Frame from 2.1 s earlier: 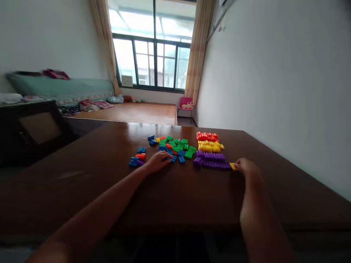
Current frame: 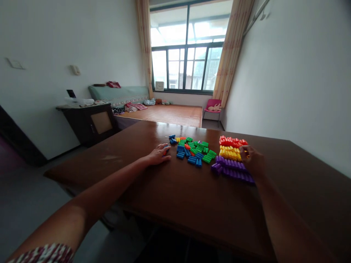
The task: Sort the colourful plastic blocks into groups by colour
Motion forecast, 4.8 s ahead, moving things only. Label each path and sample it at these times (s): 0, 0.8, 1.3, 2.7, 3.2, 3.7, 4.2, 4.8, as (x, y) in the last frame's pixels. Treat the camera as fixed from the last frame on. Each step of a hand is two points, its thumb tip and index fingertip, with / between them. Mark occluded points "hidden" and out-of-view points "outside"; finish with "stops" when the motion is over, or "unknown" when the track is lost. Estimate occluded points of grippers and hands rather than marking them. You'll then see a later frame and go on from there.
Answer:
green plastic block: (212, 154) (212, 148) (252, 143) (267, 159) stops
green plastic block: hidden hidden hidden hidden hidden (204, 145) (284, 163) (276, 162)
left hand: (169, 158)/(170, 148) (211, 149)/(212, 147) (212, 145)/(210, 144) (191, 155)/(195, 153) (190, 144)/(191, 140) (202, 152)/(201, 148) (198, 150)/(198, 149) (188, 145)/(190, 143)
right hand: (241, 150)/(241, 150) (233, 150)/(232, 149) (245, 147)/(252, 143) (277, 164)/(280, 159) (268, 148)/(269, 143) (205, 151)/(204, 147) (288, 165)/(292, 168) (285, 163)/(284, 159)

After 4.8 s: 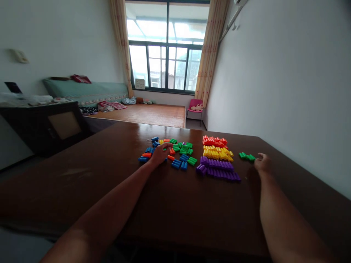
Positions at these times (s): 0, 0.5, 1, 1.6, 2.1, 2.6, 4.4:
blue plastic block: hidden hidden hidden hidden hidden (181, 151) (245, 165)
left hand: (172, 148)/(174, 146) (183, 166)/(184, 161) (178, 159)/(180, 158) (179, 159)/(181, 152) (157, 154)/(162, 149) (180, 150)/(181, 146) (147, 142)/(148, 138)
right hand: (257, 158)/(256, 154) (232, 148)/(228, 142) (233, 148)/(228, 143) (223, 147)/(218, 142) (222, 149)/(218, 145) (201, 151)/(198, 146) (247, 151)/(249, 155)

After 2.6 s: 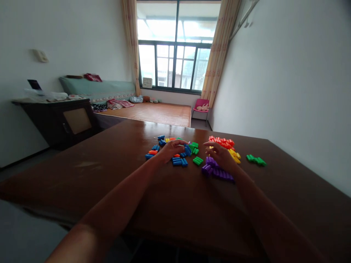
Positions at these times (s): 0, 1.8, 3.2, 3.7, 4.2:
blue plastic block: (187, 150) (252, 168) stops
blue plastic block: hidden (162, 143) (183, 142) (202, 151) (261, 169)
left hand: (187, 149)/(188, 145) (154, 139)/(155, 136) (181, 149)/(182, 140) (195, 161)/(199, 150) (179, 145)/(182, 142)
right hand: (208, 151)/(205, 146) (256, 154)/(258, 159) (223, 144)/(221, 143) (207, 153)/(207, 147) (259, 166)/(265, 172)

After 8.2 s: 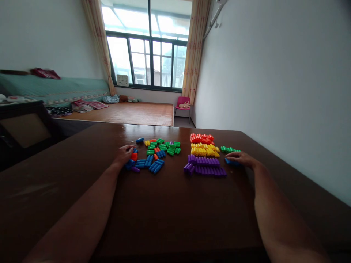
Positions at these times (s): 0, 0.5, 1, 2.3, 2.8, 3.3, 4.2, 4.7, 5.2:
green plastic block: hidden hidden hidden (183, 155) (240, 149) (240, 153) stops
green plastic block: hidden hidden hidden hidden hidden hidden (162, 144) (183, 148) (230, 151)
left hand: (133, 149)/(135, 148) (133, 147)/(136, 145) (153, 153)/(154, 148) (179, 161)/(179, 152) (140, 141)/(141, 139) (143, 146)/(145, 144) (165, 150)/(162, 149) (185, 147)/(182, 146) (164, 149)/(165, 147)

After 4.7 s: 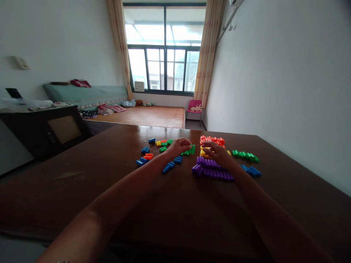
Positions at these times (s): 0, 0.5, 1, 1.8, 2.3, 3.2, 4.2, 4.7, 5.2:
green plastic block: (191, 148) (242, 154) (240, 158) (236, 157) stops
green plastic block: hidden hidden hidden hidden (186, 146) (200, 147) (244, 159) stops
left hand: (193, 147)/(191, 146) (173, 148)/(174, 147) (168, 150)/(169, 149) (183, 156)/(183, 151) (177, 155)/(177, 151) (201, 149)/(198, 149) (171, 149)/(173, 148) (182, 149)/(186, 145) (189, 147)/(192, 145)
right hand: (204, 149)/(203, 145) (240, 152)/(239, 151) (239, 159)/(242, 159) (240, 150)/(240, 149) (235, 149)/(234, 147) (201, 152)/(198, 148) (243, 161)/(246, 161) (245, 151)/(245, 151) (213, 146)/(212, 147)

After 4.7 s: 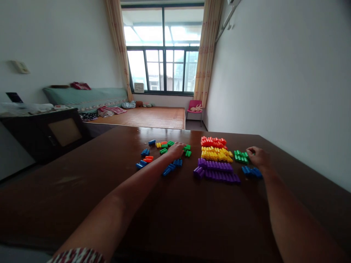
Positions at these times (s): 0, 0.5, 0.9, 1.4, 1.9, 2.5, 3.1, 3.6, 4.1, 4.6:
green plastic block: hidden (189, 146) (211, 147) (251, 161) stops
green plastic block: hidden hidden hidden (187, 147) (187, 147) (185, 147) (182, 148) (207, 147) (262, 161) (260, 165)
left hand: (183, 151)/(187, 147) (190, 149)/(193, 146) (192, 157)/(198, 156) (175, 152)/(179, 153) (177, 151)/(180, 148) (187, 150)/(188, 151) (181, 149)/(183, 146) (206, 152)/(206, 148) (173, 149)/(174, 147) (160, 146)/(163, 144)
right hand: (247, 151)/(247, 152) (215, 147)/(214, 148) (212, 148)/(211, 147) (252, 160)/(256, 163) (250, 152)/(252, 155) (244, 149)/(246, 151) (235, 148)/(237, 150) (209, 150)/(205, 146) (262, 156)/(266, 160) (268, 156)/(266, 157)

